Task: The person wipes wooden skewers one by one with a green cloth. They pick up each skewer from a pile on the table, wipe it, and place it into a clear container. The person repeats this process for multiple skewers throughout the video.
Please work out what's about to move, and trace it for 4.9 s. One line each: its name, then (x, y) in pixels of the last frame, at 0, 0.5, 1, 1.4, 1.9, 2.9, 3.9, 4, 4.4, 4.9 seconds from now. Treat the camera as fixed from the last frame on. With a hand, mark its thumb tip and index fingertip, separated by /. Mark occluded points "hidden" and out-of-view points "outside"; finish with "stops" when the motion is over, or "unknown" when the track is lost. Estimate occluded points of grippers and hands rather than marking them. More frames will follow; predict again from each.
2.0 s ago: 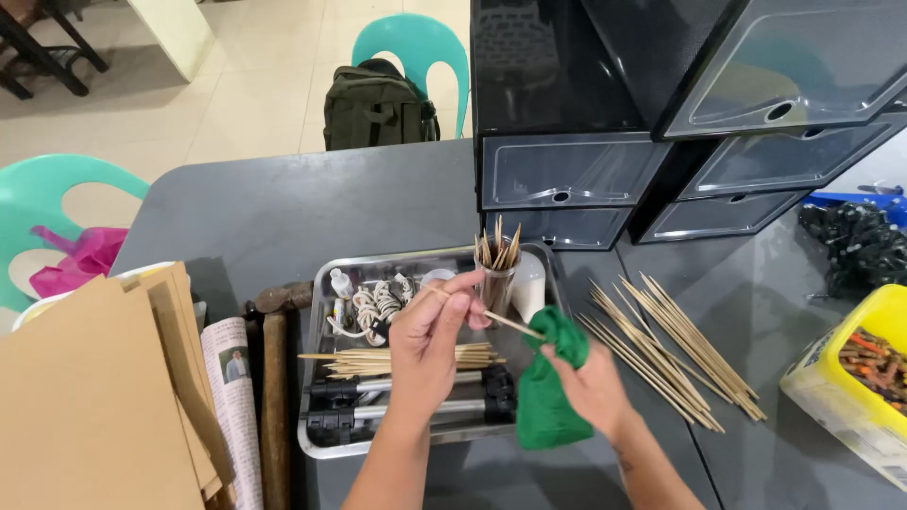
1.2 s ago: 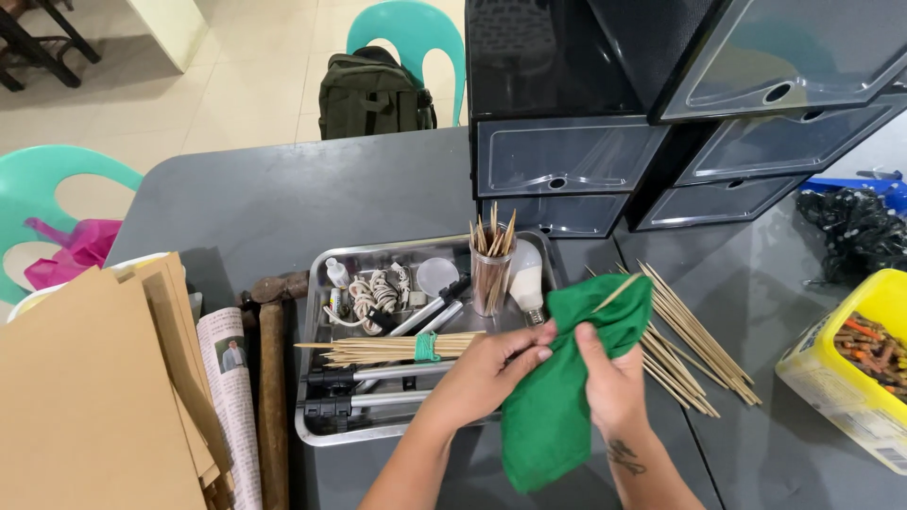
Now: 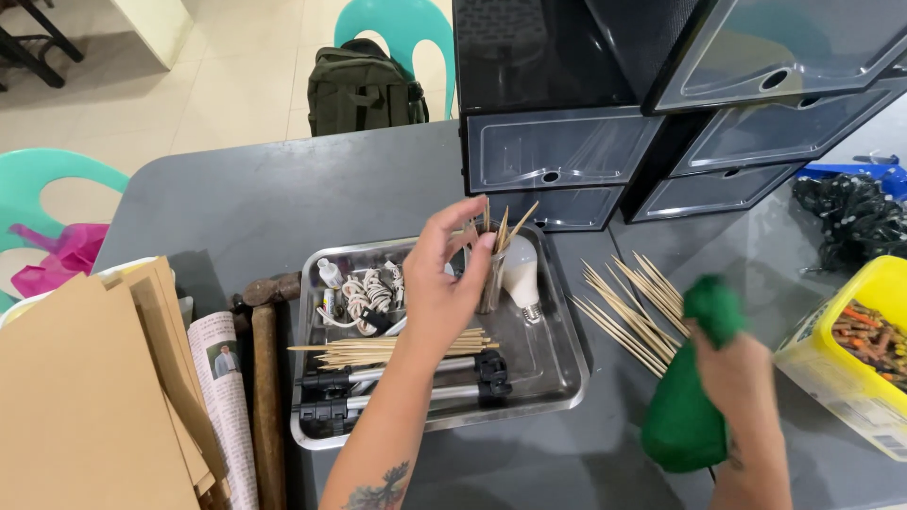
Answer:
green cloth: (689, 385) (655, 397) (657, 365) (556, 383) (560, 367) (708, 395) (697, 409) (713, 421) (727, 419) (710, 414)
wooden skewer: hidden hidden (650, 255) (552, 297) (548, 325) (621, 358) (453, 239) (469, 225) (411, 232) (483, 234)
left hand: (490, 236)/(478, 202) (530, 210)/(537, 194) (508, 237)/(508, 212) (540, 304)/(538, 288) (542, 305)/(533, 275) (598, 388)/(607, 374) (469, 246)/(460, 224) (481, 237)/(478, 218) (435, 232)/(421, 207) (488, 230)/(478, 205)
right hand: (701, 324)/(707, 326) (654, 352)/(672, 336) (650, 316)/(662, 308) (549, 335)/(546, 321) (559, 332)/(562, 310) (771, 346)/(738, 331) (708, 371)/(709, 367) (728, 380)/(732, 374) (745, 381)/(755, 377) (722, 374)/(731, 365)

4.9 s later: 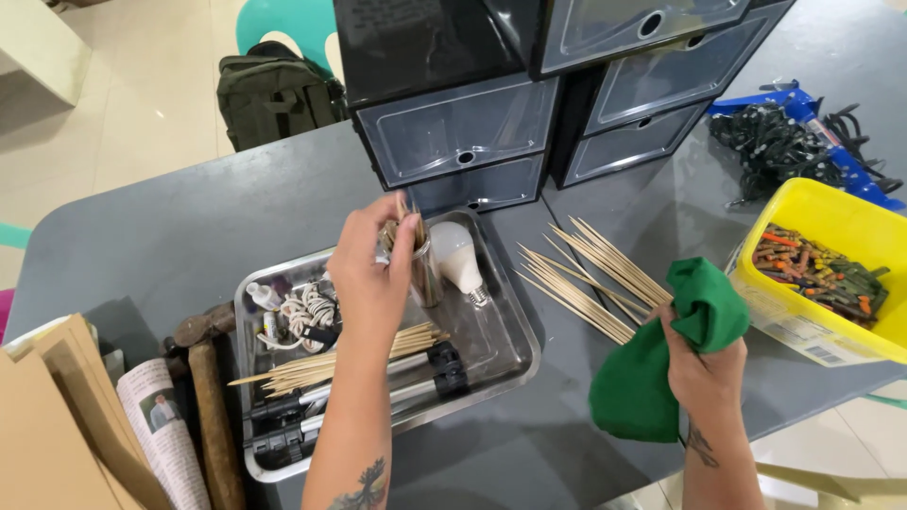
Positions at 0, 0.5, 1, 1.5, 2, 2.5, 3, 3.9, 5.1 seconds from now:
green cloth: (659, 354) (638, 353) (636, 335) (623, 342) (611, 320) (614, 327) (591, 352) (630, 327) (590, 363)
wooden skewer: hidden hidden hidden hidden (590, 278) (532, 265) (215, 352) hidden hidden
left hand: (409, 219)/(392, 195) (417, 231)/(406, 219) (401, 244)/(394, 226) (558, 313)/(562, 300) (562, 316)/(571, 300) (563, 309)/(570, 282) (348, 289)/(315, 259) (435, 273)/(436, 268) (571, 298)/(573, 281)
right hand: (665, 314)/(671, 304) (640, 313)/(644, 303) (633, 301)/(635, 287) (622, 315)/(622, 284) (626, 285)/(611, 275) (647, 293)/(636, 272) (603, 317)/(605, 317) (643, 298)/(654, 285) (584, 321)/(588, 296)

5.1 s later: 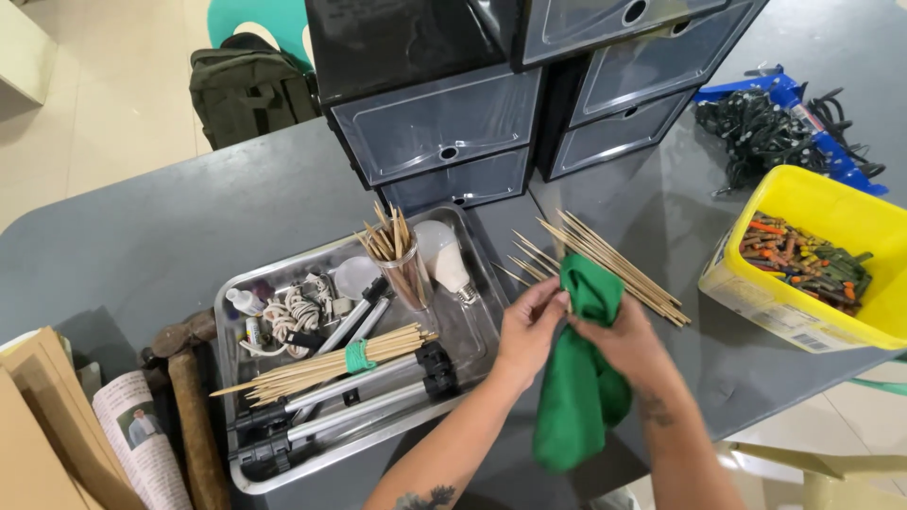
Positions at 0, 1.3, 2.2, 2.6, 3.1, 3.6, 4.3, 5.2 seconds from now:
green cloth: (581, 361) (579, 300) (620, 297) (657, 296) (659, 306) (600, 294) (565, 314) (607, 293)
wooden skewer: (567, 300) (498, 277) (361, 227) (384, 230) hidden hidden hidden hidden
left hand: (560, 296)/(562, 279) (537, 294)/(536, 274) (377, 223)/(354, 190) (386, 227)/(392, 213) (501, 320)/(465, 274) (564, 326)/(544, 269) (517, 293)/(518, 274) (526, 304)/(528, 284)
right hand: (574, 319)/(578, 293) (560, 314)/(563, 298) (611, 311)/(616, 301) (645, 297)/(660, 285) (641, 297)/(655, 288) (630, 303)/(641, 275) (578, 330)/(587, 292) (607, 299)/(625, 272)

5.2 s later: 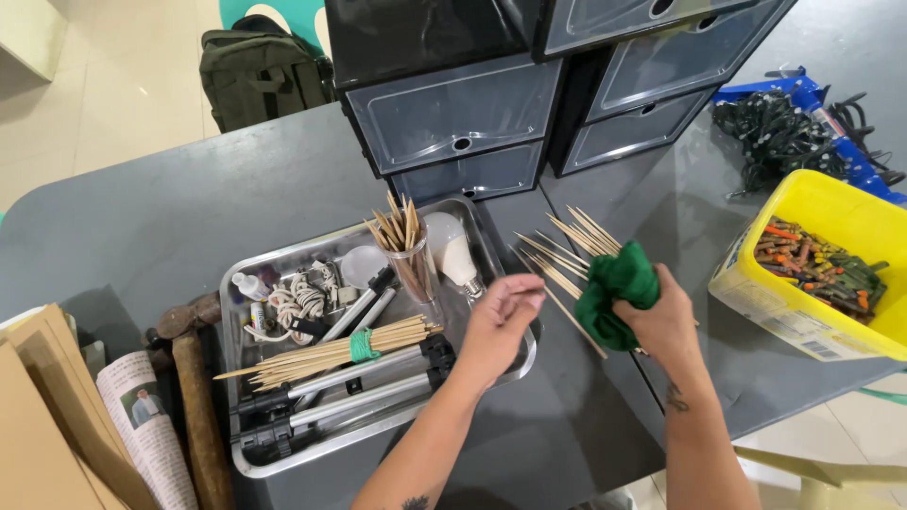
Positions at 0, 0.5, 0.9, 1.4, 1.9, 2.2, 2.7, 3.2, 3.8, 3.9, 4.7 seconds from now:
green cloth: (616, 295) (649, 299) (650, 300) (664, 305) (661, 304) (675, 302) (670, 291) (637, 310) (685, 307) (687, 305) (707, 300)
wooden skewer: (564, 309) (553, 298) (548, 292) (562, 267) (552, 254) (550, 213) (609, 326) (625, 257) (350, 229) (327, 193) (413, 203)
left hand: (535, 303)/(537, 283) (595, 338)/(582, 319) (559, 309)/(558, 295) (553, 305)/(543, 276) (539, 294)/(544, 293) (550, 259)/(549, 260) (605, 350)/(615, 338) (586, 346)/(598, 330) (347, 232)/(330, 217) (371, 223)/(359, 207) (404, 214)/(363, 178)
right hand: (616, 301)/(635, 275) (647, 308)/(669, 287) (649, 304)/(667, 287) (660, 311)/(678, 296) (657, 312)/(671, 286) (673, 312)/(688, 285) (681, 285)/(688, 272) (626, 316)/(661, 295) (671, 315)/(707, 295) (672, 315)/(707, 295) (691, 307)/(732, 291)

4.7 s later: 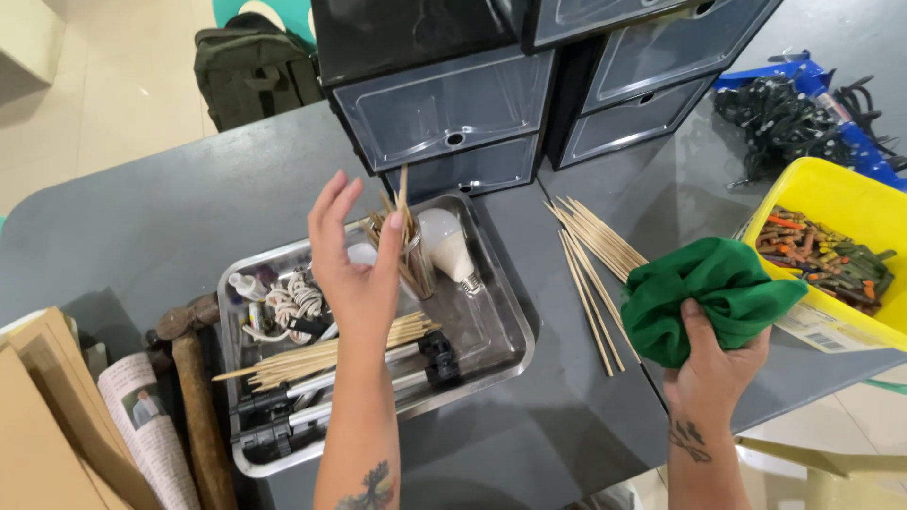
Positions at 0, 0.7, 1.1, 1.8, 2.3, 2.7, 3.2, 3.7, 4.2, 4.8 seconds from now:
green cloth: (704, 297) (652, 293) (615, 307) (635, 274) (604, 317) (619, 320) (672, 316) (678, 305) (682, 300) (640, 312)
pile of loose wooden skewers: (595, 269) (595, 269) (595, 269) (617, 272) (593, 281) (593, 288) (602, 291) (587, 292) stops
wooden skewer: hidden hidden hidden hidden hidden hidden hidden (609, 348) (586, 293) (304, 272)
left hand: (394, 217)/(352, 181) (400, 239)/(373, 213) (592, 327)/(578, 297) (577, 316)/(558, 296) (578, 315)/(572, 288) (568, 295)/(565, 285) (565, 282)/(568, 272) (610, 353)/(628, 330) (599, 315)/(603, 300) (309, 271)/(277, 261)
right hand: (688, 304)/(729, 287) (650, 301)/(682, 277) (612, 320)/(637, 291) (637, 280)/(661, 258) (600, 321)/(607, 300) (617, 324)/(623, 294) (667, 319)/(679, 288) (680, 308)/(704, 282) (661, 332)/(694, 312) (631, 322)/(656, 307)

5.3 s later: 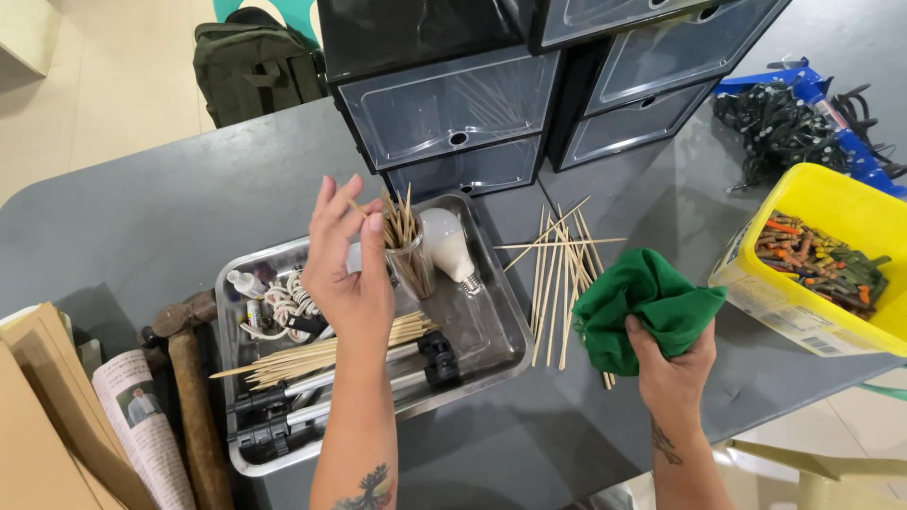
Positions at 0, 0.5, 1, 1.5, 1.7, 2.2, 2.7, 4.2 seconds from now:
green cloth: (643, 309) (654, 308) (693, 308) (721, 301) (661, 303) (773, 284) (580, 326) (615, 277)
wooden skewer: (561, 244) (561, 244) (566, 261) (630, 244) (667, 301) (646, 311) (507, 261) (397, 202)
left hand: (379, 218)/(376, 198) (390, 264)/(356, 243) (524, 268)/(529, 255) (585, 281)/(596, 265) (605, 358)/(609, 353) (580, 340)/(594, 326) (534, 300)/(544, 293) (427, 275)/(415, 274)
right hand: (635, 320)/(665, 302) (645, 319)/(678, 301) (680, 317)/(713, 308) (710, 308)/(752, 291) (660, 310)/(682, 290) (789, 301)/(810, 272) (573, 340)/(589, 321) (607, 287)/(627, 267)

